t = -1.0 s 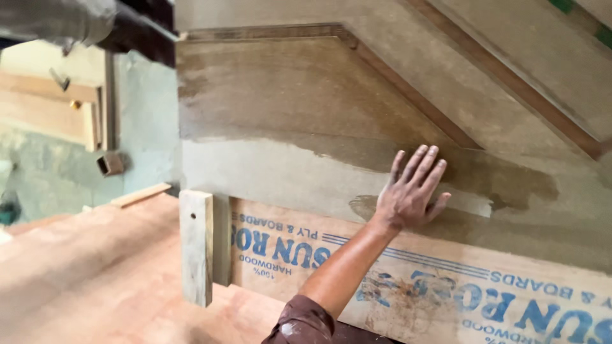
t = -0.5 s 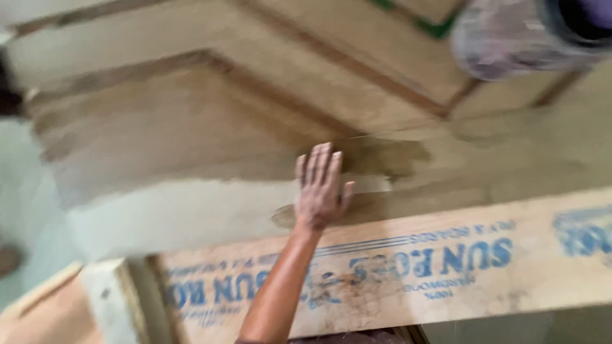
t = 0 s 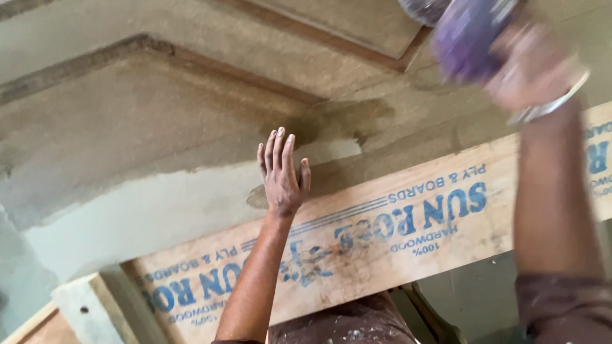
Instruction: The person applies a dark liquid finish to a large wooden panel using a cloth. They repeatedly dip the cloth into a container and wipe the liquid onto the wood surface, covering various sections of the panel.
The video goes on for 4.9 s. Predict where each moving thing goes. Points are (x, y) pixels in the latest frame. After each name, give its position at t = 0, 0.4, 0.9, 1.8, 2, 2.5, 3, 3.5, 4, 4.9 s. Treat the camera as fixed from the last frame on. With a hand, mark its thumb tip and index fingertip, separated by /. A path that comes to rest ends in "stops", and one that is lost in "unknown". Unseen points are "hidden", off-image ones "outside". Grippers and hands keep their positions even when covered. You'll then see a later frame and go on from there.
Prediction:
purple cloth: hidden (372, 152) (161, 236) (41, 272) (90, 258) (162, 240) (341, 168) (30, 258) (352, 156) (147, 189)
left hand: (303, 160)/(289, 136) (231, 212)/(215, 193) (85, 285)/(54, 278) (46, 308)/(6, 309) (51, 306)/(14, 303) (86, 274)/(62, 261) (80, 265)/(61, 253) (9, 311)/outside (90, 262)/(72, 247) (76, 264)/(43, 252)

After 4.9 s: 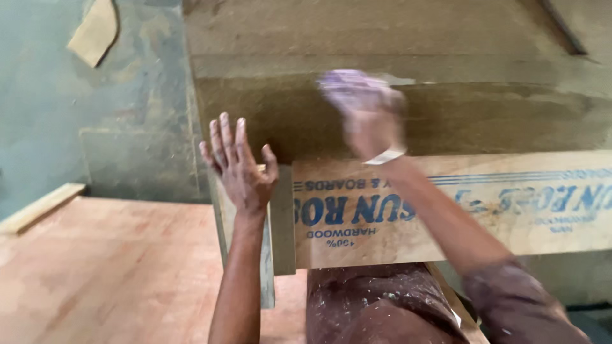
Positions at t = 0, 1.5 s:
purple cloth: (346, 88) outside
left hand: (261, 148)/(238, 121) (383, 161)/(384, 134)
right hand: (361, 116)/(340, 98) outside

